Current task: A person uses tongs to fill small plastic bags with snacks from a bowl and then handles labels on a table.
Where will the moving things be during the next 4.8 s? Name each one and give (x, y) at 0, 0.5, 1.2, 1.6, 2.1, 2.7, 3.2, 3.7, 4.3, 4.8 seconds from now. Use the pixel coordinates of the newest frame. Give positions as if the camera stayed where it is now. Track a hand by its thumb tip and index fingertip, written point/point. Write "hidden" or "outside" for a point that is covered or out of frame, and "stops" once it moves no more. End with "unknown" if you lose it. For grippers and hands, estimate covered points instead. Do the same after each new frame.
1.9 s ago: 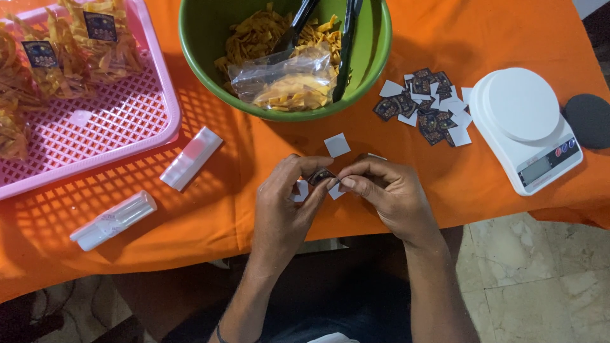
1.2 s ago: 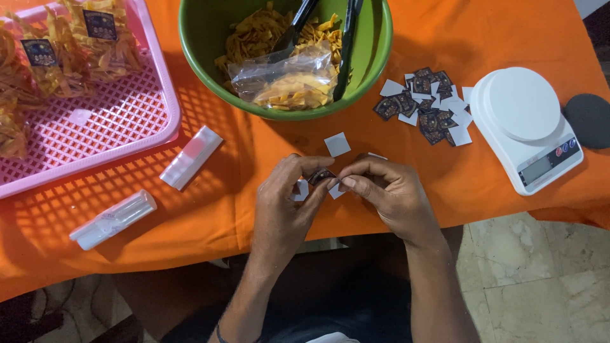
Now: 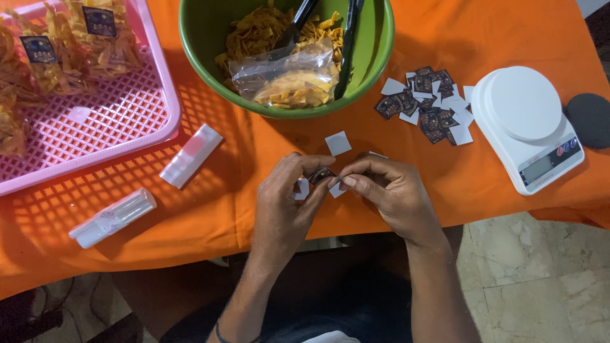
dark printed label sticker: (322, 175) (325, 176) (329, 166) (330, 165) (329, 165) (328, 166) (327, 166) (319, 171) (332, 169) (343, 159)
white square sticker backing: hidden hidden hidden hidden hidden hidden (337, 173) (335, 155) (332, 151) (332, 151)
left hand: (336, 176)/(334, 158) (330, 176)/(328, 163) (333, 175)/(332, 173) (332, 176)/(333, 174) (331, 174)/(333, 174) (330, 174)/(333, 173) (324, 175)/(327, 175) (312, 178)/(316, 179) (330, 179)/(332, 181) (334, 183)/(325, 169)
right hand: (347, 178)/(338, 180) (344, 178)/(337, 176) (343, 173)/(339, 174) (342, 173)/(337, 173) (343, 173)/(339, 174) (341, 173)/(336, 174) (346, 171)/(340, 173) (354, 161)/(350, 162) (347, 164)/(349, 164) (356, 151)/(354, 153)

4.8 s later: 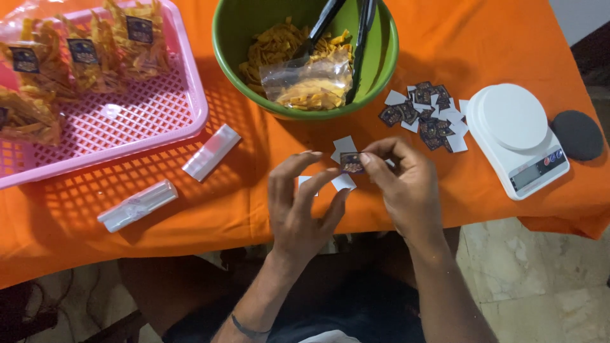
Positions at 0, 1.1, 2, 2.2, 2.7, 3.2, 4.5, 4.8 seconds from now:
dark printed label sticker: (352, 163) (311, 52) (307, 63) (308, 61) (308, 59) (307, 54) (5, 117) (6, 139)
clear bag filled with yellow snacks: (309, 86) (299, 46) (296, 58) (298, 56) (300, 55) (303, 52) (12, 130) (28, 149)
left hand: (343, 184)/(336, 170) (280, 3)/(275, 24) (283, 9)/(275, 33) (283, 8)/(276, 32) (283, 6)/(276, 30) (279, 2)/(275, 26) outside outside
right hand: (364, 156)/(362, 158) (319, 32)/(322, 37) (313, 45)/(318, 47) (311, 49)/(318, 43) (316, 35)/(328, 21) (306, 65)/outside (418, 2)/outside (412, 3)/outside

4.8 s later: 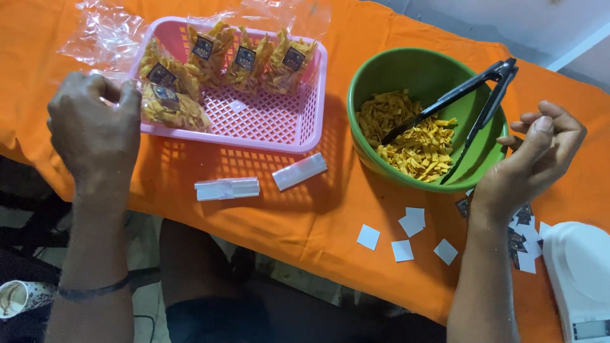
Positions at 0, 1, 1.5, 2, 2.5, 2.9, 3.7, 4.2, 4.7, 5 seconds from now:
flat folded pack of plastic bags: (299, 171) (299, 171) (305, 170) (324, 176) (320, 191) (318, 193) (312, 188) (313, 176) stops
empty clear plastic bag: hidden hidden hidden hidden hidden hidden (392, 166) (423, 163) (435, 153) (454, 150)
left hand: (125, 82)/(121, 109) (126, 91)/(117, 100) (304, 189)/(295, 168) (310, 182)/(321, 175) (311, 195)/(323, 182) (313, 200)/(322, 182) (306, 196)/(317, 177) (313, 187)/(306, 164) (380, 165)/(378, 126) (462, 115)/(461, 110)
right hand: (547, 125)/(540, 111) (555, 128)/(542, 114) (563, 134)/(548, 118) (391, 219)/(391, 182) (337, 198)/(328, 191) (338, 199)/(347, 201) (438, 175)/(438, 185) (487, 150)/(481, 162) (501, 145)/(487, 158) (512, 142)/(496, 157)

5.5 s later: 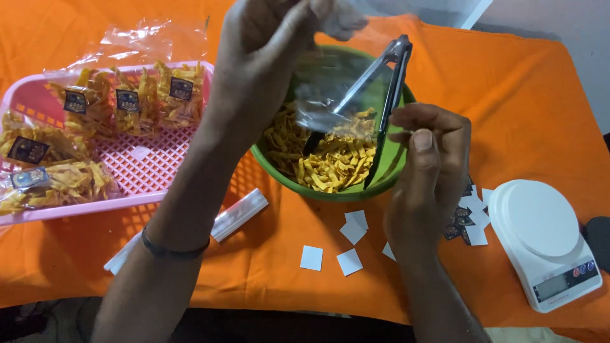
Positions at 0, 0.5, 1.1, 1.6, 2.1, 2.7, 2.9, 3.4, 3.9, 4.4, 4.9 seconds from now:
empty clear plastic bag: (329, 76) (326, 114) (317, 127) (321, 109) (333, 103) (406, 80) (388, 84) (370, 104) (319, 78) (332, 102) (333, 116)
left hand: (319, 8)/(336, 14) (324, 95)/(330, 95) (320, 117)/(322, 115) (335, 103)/(318, 75) (322, 121)/(318, 57) (316, 96)/(311, 78) (323, 105)/(329, 78) (312, 123)/(324, 101) (285, 65)/(284, 73) (335, 104)/(302, 106) (334, 108)/(334, 103)
right hand: (424, 133)/(412, 114) (351, 114)/(343, 84) (333, 123)/(331, 112) (338, 125)/(353, 128) (355, 111)/(359, 114) (427, 85)/(432, 86) (427, 91)/(423, 98) (455, 95)/(433, 96) (413, 84)/(424, 69) (365, 106)/(378, 75) (352, 112)/(346, 110)

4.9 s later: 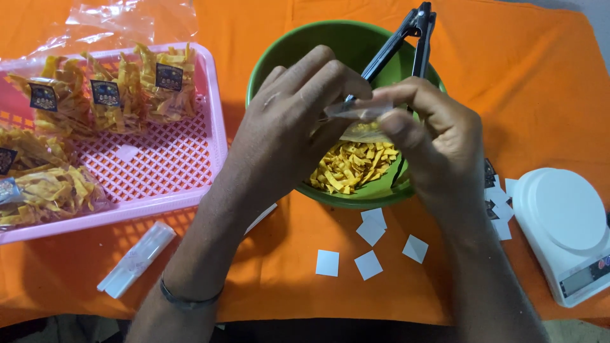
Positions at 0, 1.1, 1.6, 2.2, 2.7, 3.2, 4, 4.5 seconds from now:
empty clear plastic bag: (360, 116) (347, 131) (334, 98) (339, 118) (328, 136) (344, 107) (367, 95) (367, 89)
left hand: (364, 108)/(362, 100) (353, 97)/(346, 99) (375, 107)/(341, 50) (355, 96)/(331, 103) (330, 142)/(309, 109) (343, 114)/(338, 101) (337, 129)/(340, 117) (380, 130)/(339, 83)
right hand: (387, 113)/(371, 105) (385, 110)/(368, 116) (365, 117)/(395, 112) (362, 122)/(379, 127) (365, 113)/(379, 124) (397, 90)/(383, 86) (388, 108)/(373, 101) (384, 105)/(390, 97)

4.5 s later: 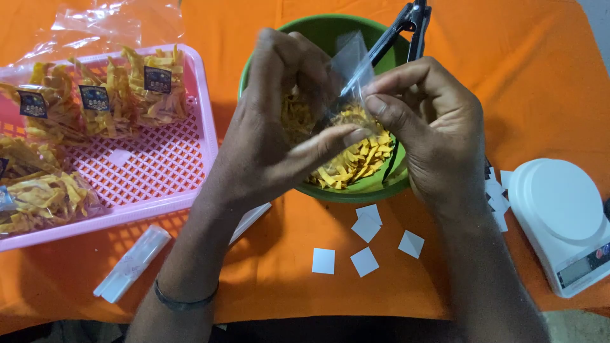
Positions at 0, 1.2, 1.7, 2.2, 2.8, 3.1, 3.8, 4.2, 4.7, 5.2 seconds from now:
empty clear plastic bag: (351, 84) (333, 101) (331, 101) (332, 97) (336, 102) (352, 115) (339, 126) (341, 134) (315, 95) (306, 86)
black tongs: (394, 51) (394, 51) (394, 51) (394, 51) (394, 51) (394, 51) (394, 51) (394, 51) (390, 63) (365, 54)
left hand: (362, 125)/(320, 78) (315, 116)/(324, 104) (343, 91)/(309, 79) (339, 97)/(320, 109) (366, 123)/(325, 93) (375, 155)/(364, 34) (331, 131)/(360, 51) (336, 145)/(358, 91) (346, 106)/(321, 44) (334, 97)/(309, 35)
right hand: (369, 99)/(376, 92) (370, 109)/(353, 81) (366, 111)/(379, 104) (354, 110)/(374, 106) (350, 103)/(371, 105) (355, 103)/(376, 108) (340, 119)/(365, 91) (383, 89)/(400, 80) (399, 33)/(405, 56) (357, 31)/(352, 20)

